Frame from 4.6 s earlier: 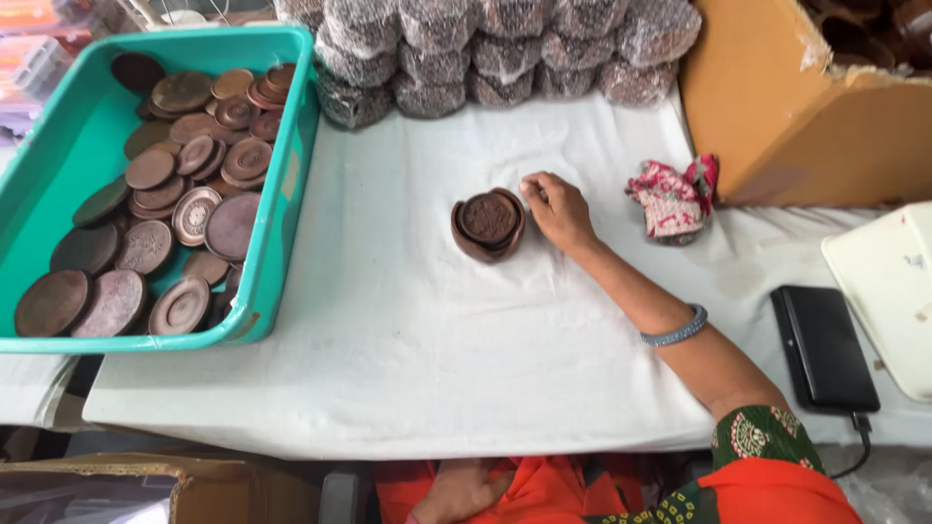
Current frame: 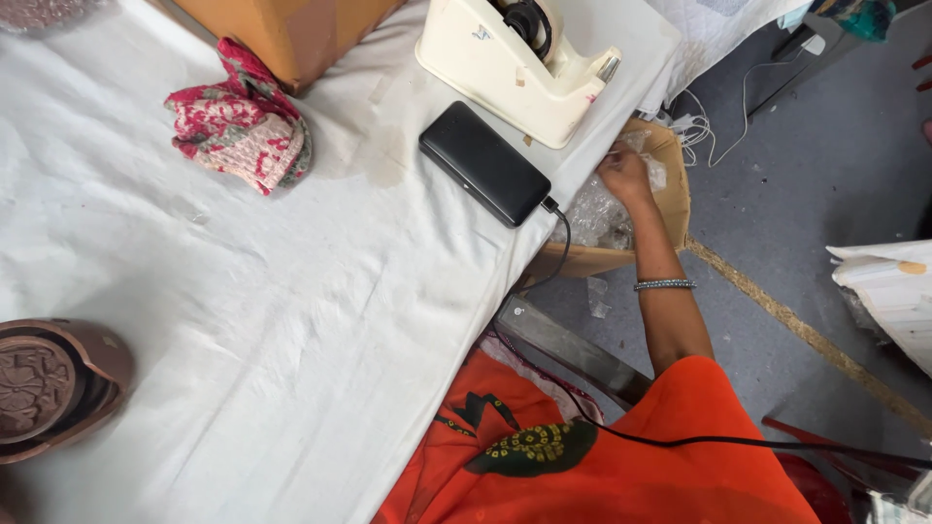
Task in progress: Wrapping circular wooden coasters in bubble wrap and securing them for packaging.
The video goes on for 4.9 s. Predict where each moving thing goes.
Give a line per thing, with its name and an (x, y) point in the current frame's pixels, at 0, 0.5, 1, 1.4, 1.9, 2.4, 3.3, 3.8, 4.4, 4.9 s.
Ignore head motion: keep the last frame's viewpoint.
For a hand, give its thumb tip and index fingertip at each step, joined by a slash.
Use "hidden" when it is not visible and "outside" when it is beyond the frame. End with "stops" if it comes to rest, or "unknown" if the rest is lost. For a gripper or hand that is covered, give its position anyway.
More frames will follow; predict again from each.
small bubble wrap piece: (597, 211) (633, 189) (646, 199) (629, 205) (561, 258) (527, 248) (424, 272) (327, 345) (325, 344) (301, 354)
right hand: (605, 159)/(605, 147) (676, 167)/(670, 163) (671, 187)/(682, 149) (659, 178)/(652, 139) (615, 256)/(608, 173) (617, 269)/(608, 257) (644, 185)/(657, 167) (603, 156)/(613, 129) (620, 167)/(630, 142) (573, 191)/(583, 167)

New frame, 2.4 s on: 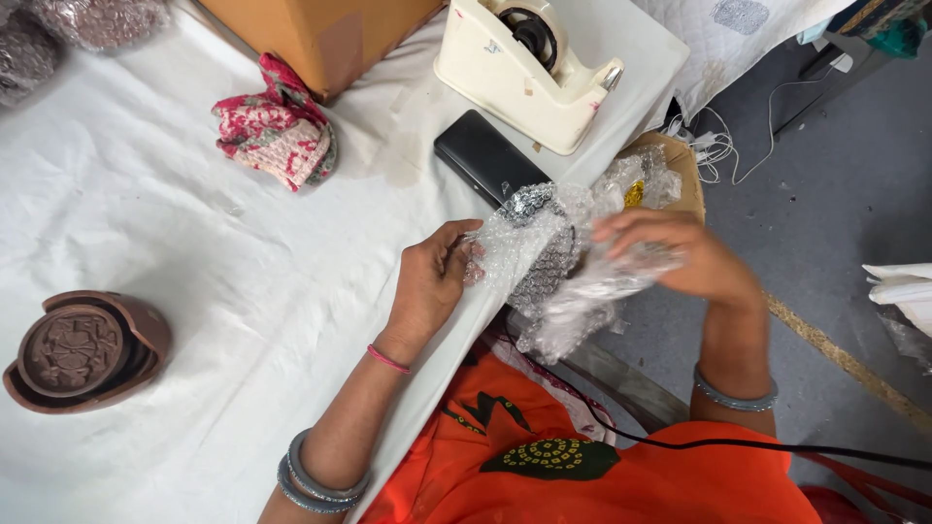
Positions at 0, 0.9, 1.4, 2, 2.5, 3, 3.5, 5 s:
small bubble wrap piece: (532, 250) (431, 268) (340, 336) (340, 338) (317, 350) (279, 371) (288, 375) (345, 323)
left hand: (467, 247)/(478, 225) (332, 277)/(355, 253) (230, 381)/(255, 356) (218, 383)/(233, 361) (192, 397)/(196, 382) (147, 423)/(167, 388) (159, 427)/(168, 406) (253, 349)/(255, 327)
right hand: (619, 273)/(609, 260) (654, 199)/(668, 182) (613, 170)/(623, 145) (629, 181)/(639, 157) (586, 205)/(595, 182) (641, 233)/(652, 206) (608, 239)/(616, 222) (730, 162)/(716, 160)

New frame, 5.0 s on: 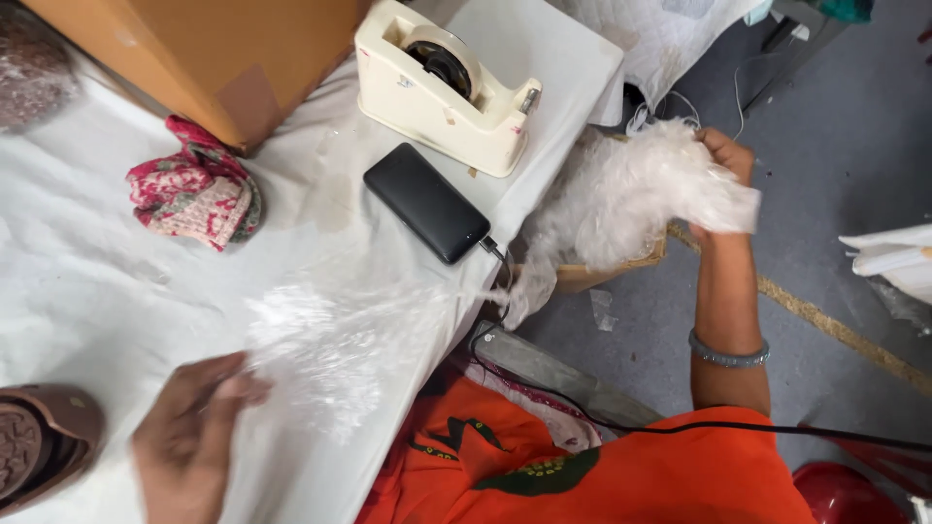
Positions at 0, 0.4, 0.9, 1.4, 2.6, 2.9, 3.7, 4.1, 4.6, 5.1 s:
small bubble wrap piece: (328, 349) (443, 357) (443, 357) (380, 403) hidden hidden hidden hidden hidden hidden
large clear bubble wrap sheet: (641, 189) (501, 281) (306, 319) (300, 327) (259, 366) (230, 394) (265, 365) (284, 364) (294, 390) (298, 427)
crumpled plastic wrap scrap: hidden hidden hidden hidden hidden hidden (235, 220) (299, 245) (315, 258) (678, 99)
left hand: (238, 385)/(239, 363) (463, 364)/(385, 299) (252, 350)/(282, 378) (251, 365)/(269, 404) (184, 382)/(212, 360) (159, 401)/(180, 347) (156, 421)/(142, 384) (166, 418)/(162, 378) (169, 439)/(168, 400) (160, 459)/(149, 436)
right hand: (707, 144)/(693, 143) (495, 222)/(482, 223) (455, 361)/(452, 315) (443, 378)/(427, 358) (579, 243)/(581, 236) (248, 416)/(154, 377) (297, 253)/(274, 215) (344, 231)/(321, 201) (311, 257)/(278, 235) (707, 111)/(702, 79)

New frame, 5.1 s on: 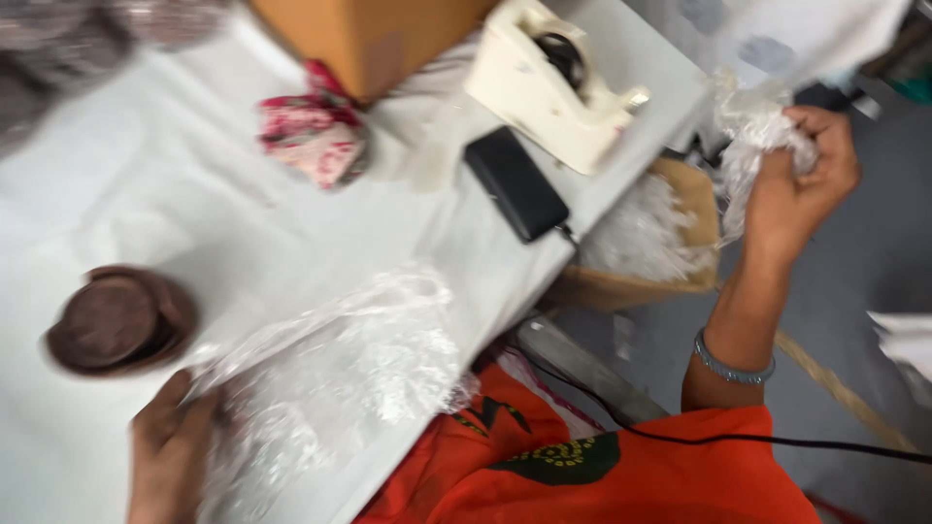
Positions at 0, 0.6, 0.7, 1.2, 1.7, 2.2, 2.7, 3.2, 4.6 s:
large clear bubble wrap sheet: (335, 393) (330, 390) (332, 384) (349, 366) (317, 347) (252, 358) (157, 386) (160, 382) (83, 359)
crumpled plastic wrap scrap: (757, 146) (636, 230) (638, 223) hidden hidden hidden hidden hidden hidden
left hand: (210, 398)/(199, 375) (213, 399)/(215, 382) (219, 395)/(213, 377) (231, 381)/(213, 359) (187, 369)/(174, 335) (147, 398)/(134, 369) (43, 432)/outside (18, 421)/outside outside
right hand: (781, 161)/(784, 132) (611, 236)/(623, 221) (611, 240)/(623, 223) (672, 272)/(691, 273) (348, 508)/(301, 481) outside outside (65, 348)/(69, 334) (62, 216)/(44, 199)

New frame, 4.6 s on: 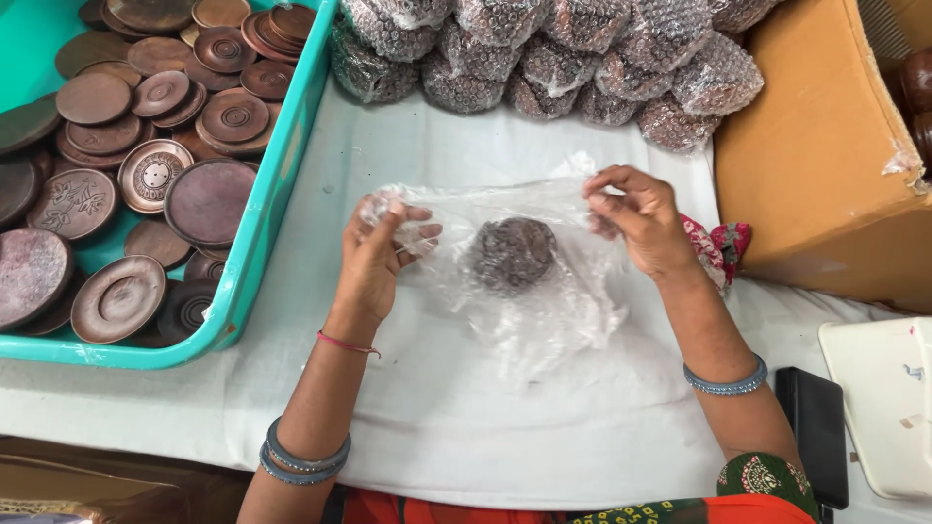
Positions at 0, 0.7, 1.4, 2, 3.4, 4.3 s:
large clear bubble wrap sheet: (513, 269) (519, 268) (661, 166) (580, 203) (497, 263) (503, 201)
left hand: (408, 205)/(411, 203) (405, 234)/(390, 193) (451, 233)/(446, 241) (460, 260)/(511, 256) (450, 279)/(478, 261) (431, 230)/(450, 220)
right hand: (594, 201)/(592, 184) (587, 204)/(590, 159) (762, 131)/(763, 124) (613, 217)/(618, 200) (507, 298)/(490, 262) (587, 205)/(594, 185)

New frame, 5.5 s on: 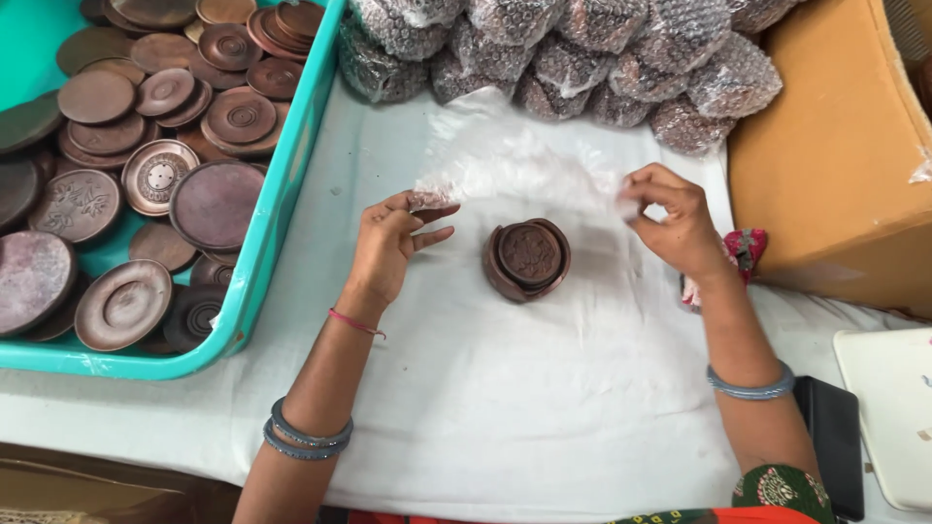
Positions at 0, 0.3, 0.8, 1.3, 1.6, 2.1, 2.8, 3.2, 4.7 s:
large clear bubble wrap sheet: (517, 160) (520, 210) (520, 216) (525, 238) (507, 246) (653, 320) (562, 269) (537, 284) (523, 276)
left hand: (417, 214)/(440, 200) (425, 208)/(434, 220) (429, 270)/(447, 182) (430, 284)/(466, 188) (438, 279)/(462, 187) (490, 298)/(499, 265) (431, 235)/(419, 262) (429, 236)/(416, 263) (527, 277)/(496, 205)
right hand: (621, 214)/(618, 197) (635, 254)/(609, 244) (638, 276)/(614, 252) (634, 245)/(630, 205) (557, 314)/(537, 253) (773, 251)/(760, 238) (590, 210)/(590, 191) (638, 278)/(639, 264) (515, 321)/(533, 205)

